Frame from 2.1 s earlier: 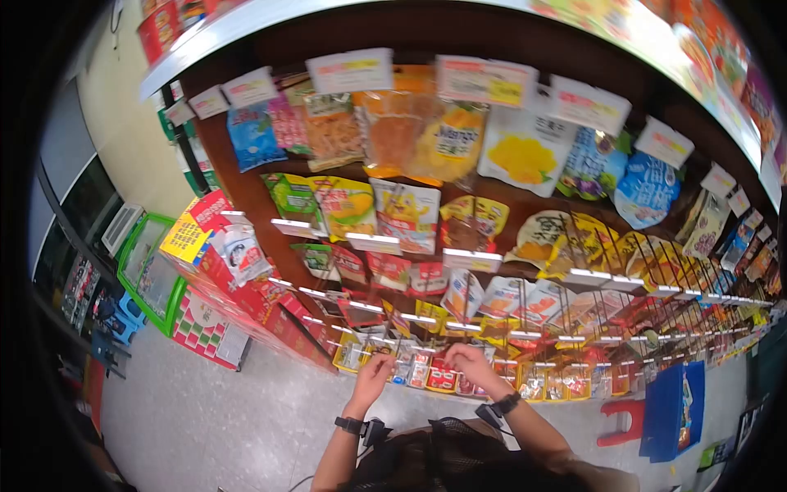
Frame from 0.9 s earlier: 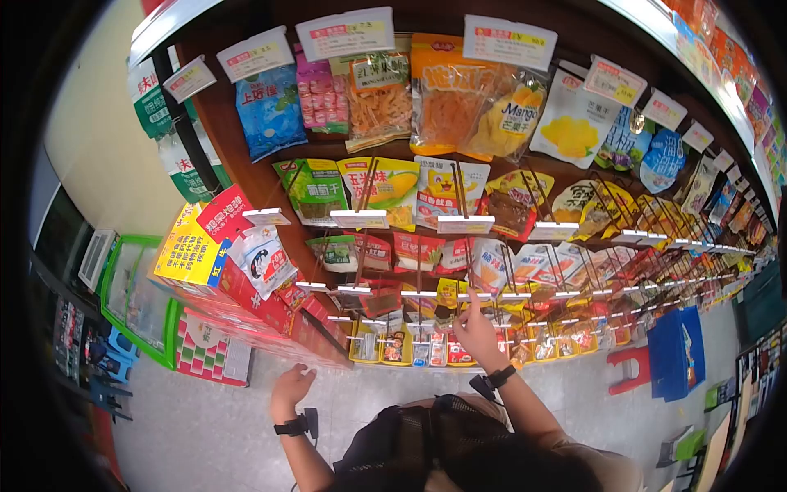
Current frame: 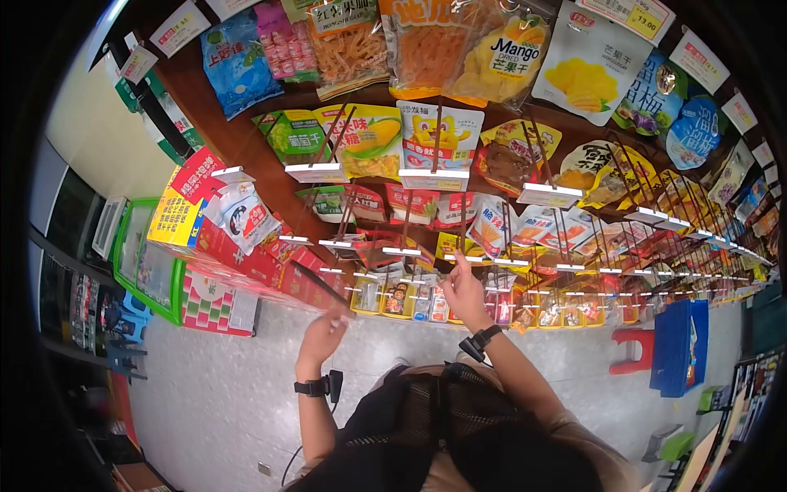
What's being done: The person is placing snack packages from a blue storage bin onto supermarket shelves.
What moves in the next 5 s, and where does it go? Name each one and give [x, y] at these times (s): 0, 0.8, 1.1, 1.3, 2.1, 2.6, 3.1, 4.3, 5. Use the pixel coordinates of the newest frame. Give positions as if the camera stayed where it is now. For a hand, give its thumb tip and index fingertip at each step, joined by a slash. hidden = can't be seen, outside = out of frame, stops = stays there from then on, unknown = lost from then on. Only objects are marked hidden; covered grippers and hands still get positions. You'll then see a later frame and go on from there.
round blue plum pouch: [694, 132] [694, 132] [694, 132] [694, 132] [693, 131] [736, 191] [658, 360] [691, 432] [698, 417]
left hand: [344, 323]/[338, 311] [362, 259]/[352, 237] [369, 259]/[354, 237] [377, 263]/[355, 241] [705, 176]/[692, 152] [748, 240]/[740, 228] [673, 392]/[666, 382] [694, 437]/[689, 437] [697, 430]/[695, 427]
right hand: [449, 282]/[458, 253] [479, 295]/[492, 261] [546, 292]/[569, 264] [577, 287]/[587, 264] [711, 189]/[700, 176] [750, 257]/[750, 241] [673, 378]/[667, 375] [704, 426]/[700, 426] [710, 416]/[707, 414]

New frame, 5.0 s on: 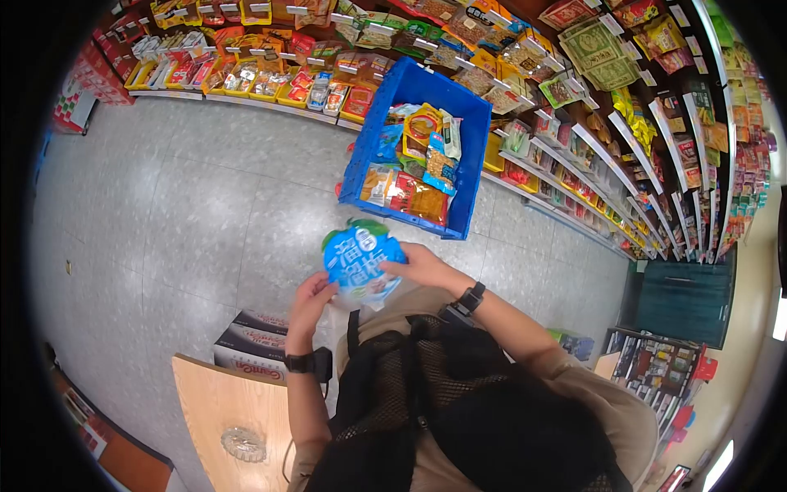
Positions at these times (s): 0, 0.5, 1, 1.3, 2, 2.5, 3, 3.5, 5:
round blue plum pouch: [363, 261] [426, 200] stops
green and white nut packet: [563, 89] [563, 89] [563, 89] [563, 89] [563, 89] [563, 90] [557, 106] [530, 146] [433, 168]
left hand: [336, 285]/[336, 275] [414, 212]/[407, 204] [398, 277]/[397, 279] [417, 314]/[413, 313] [522, 237]/[520, 240] [574, 113]/[570, 112] [554, 121]/[558, 122] [541, 157]/[537, 150] [464, 187]/[465, 192]
right hand: [384, 266]/[385, 261] [447, 198]/[443, 199] [478, 200]/[472, 202] [509, 209]/[505, 211] [595, 140]/[595, 134] [584, 110]/[580, 104] [596, 114]/[588, 113] [571, 137]/[567, 141] [463, 160]/[460, 166]

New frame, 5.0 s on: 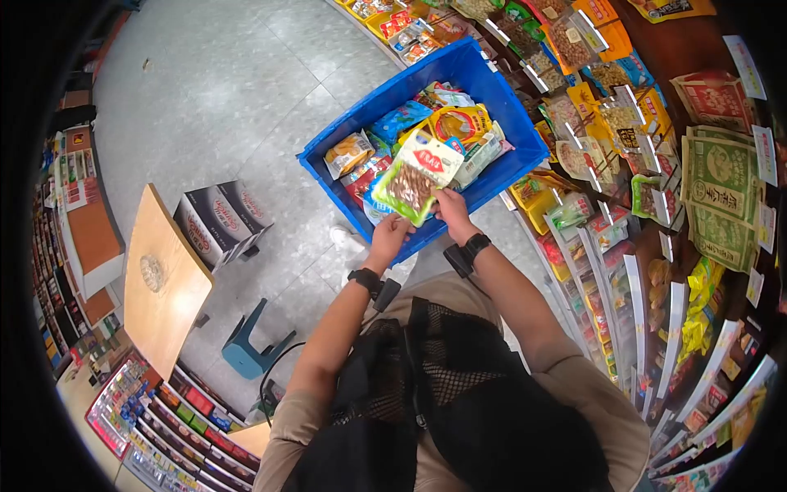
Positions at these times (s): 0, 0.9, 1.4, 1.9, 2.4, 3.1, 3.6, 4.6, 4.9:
green and white nut packet: [416, 176] [387, 132] stops
left hand: [408, 220]/[410, 225] [253, 302]/[256, 302] [218, 211]/[221, 214] [176, 176]/[180, 177] [196, 73]/[200, 76] unknown
right hand: [435, 190]/[431, 194] [312, 224]/[307, 227] [294, 115]/[287, 116] [273, 57]/[268, 55] outside unknown

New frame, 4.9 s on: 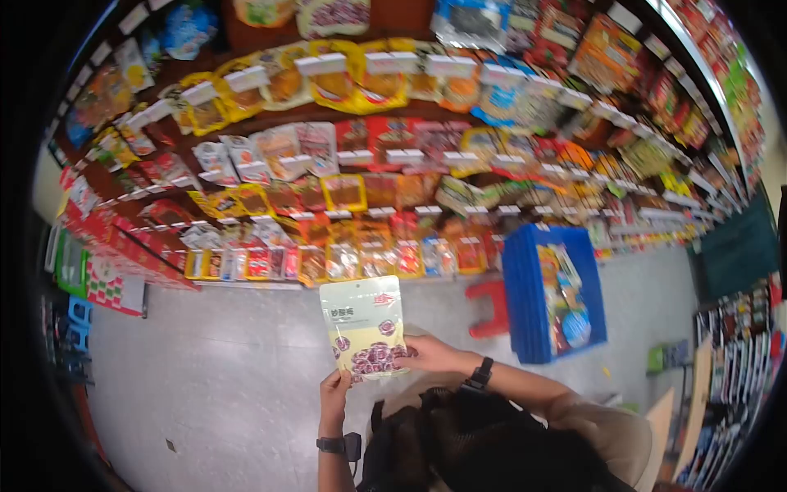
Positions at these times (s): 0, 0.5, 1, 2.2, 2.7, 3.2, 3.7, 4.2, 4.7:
pale green dried plum pouch: [365, 326] [478, 336] [550, 336] [532, 288] stops
left hand: [347, 372]/[356, 370] [479, 376]/[479, 366] [578, 354]/[573, 353] [596, 431]/[593, 430] [598, 404]/[592, 401] [648, 367]/[645, 366] [656, 364]/[653, 365] [684, 296]/[681, 295] [695, 231]/[693, 230]
right hand: [399, 360]/[393, 348] [509, 367]/[507, 350] [590, 349]/[586, 335] [638, 328]/[635, 331] [646, 300]/[643, 301] [656, 288]/[656, 286] [663, 276]/[660, 279] [678, 255]/[676, 255] [701, 208]/[701, 203]

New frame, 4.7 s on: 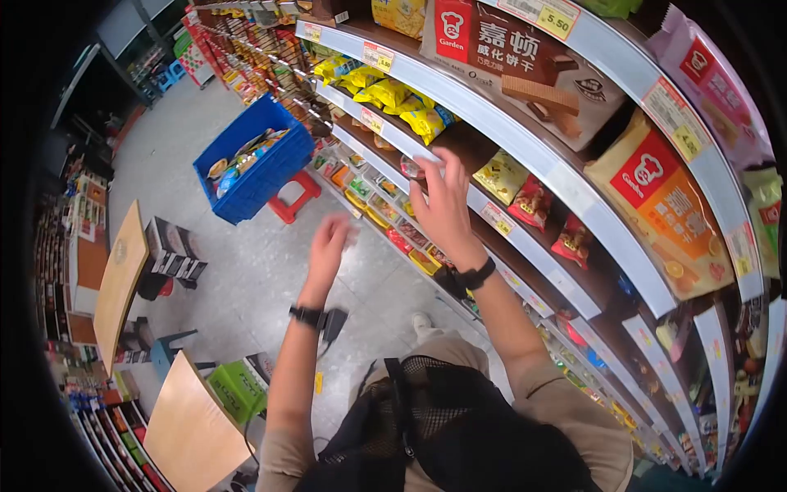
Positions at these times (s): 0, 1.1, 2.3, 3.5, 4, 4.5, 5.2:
long yellow snack packet: [432, 122] [321, 232] [233, 169] [270, 137] stops
left hand: [345, 227]/[350, 222] [259, 198]/[259, 202] [208, 170]/[210, 173] [160, 247]/[163, 248] [153, 200]/[154, 203] [168, 139]/[168, 143] [228, 17]/[233, 13]
right hand: [418, 189]/[421, 166] [345, 191]/[328, 190] [218, 154]/[219, 160] [181, 173]/[182, 174] [188, 145]/[187, 146] [204, 102]/[203, 101] [232, 23]/[239, 16]

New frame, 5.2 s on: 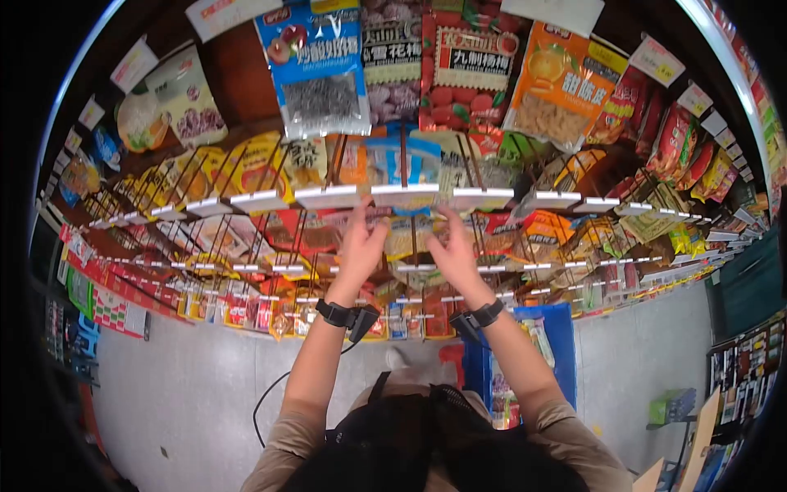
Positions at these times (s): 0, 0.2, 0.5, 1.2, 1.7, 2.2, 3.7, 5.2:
blue and clear pumpkin seed bag: [403, 184] [404, 184] [402, 211] [400, 450] outside outside [538, 358] [538, 358]
left hand: [385, 223]/[376, 205] [402, 223]/[394, 201] [394, 257]/[390, 244] [412, 482]/[405, 468] outside outside outside [655, 287]/[651, 289]
right hand: [432, 237]/[443, 212] [416, 221]/[432, 199] [407, 254]/[410, 244] [432, 474]/[424, 470] outside outside [598, 408]/[597, 410] [652, 287]/[649, 280]

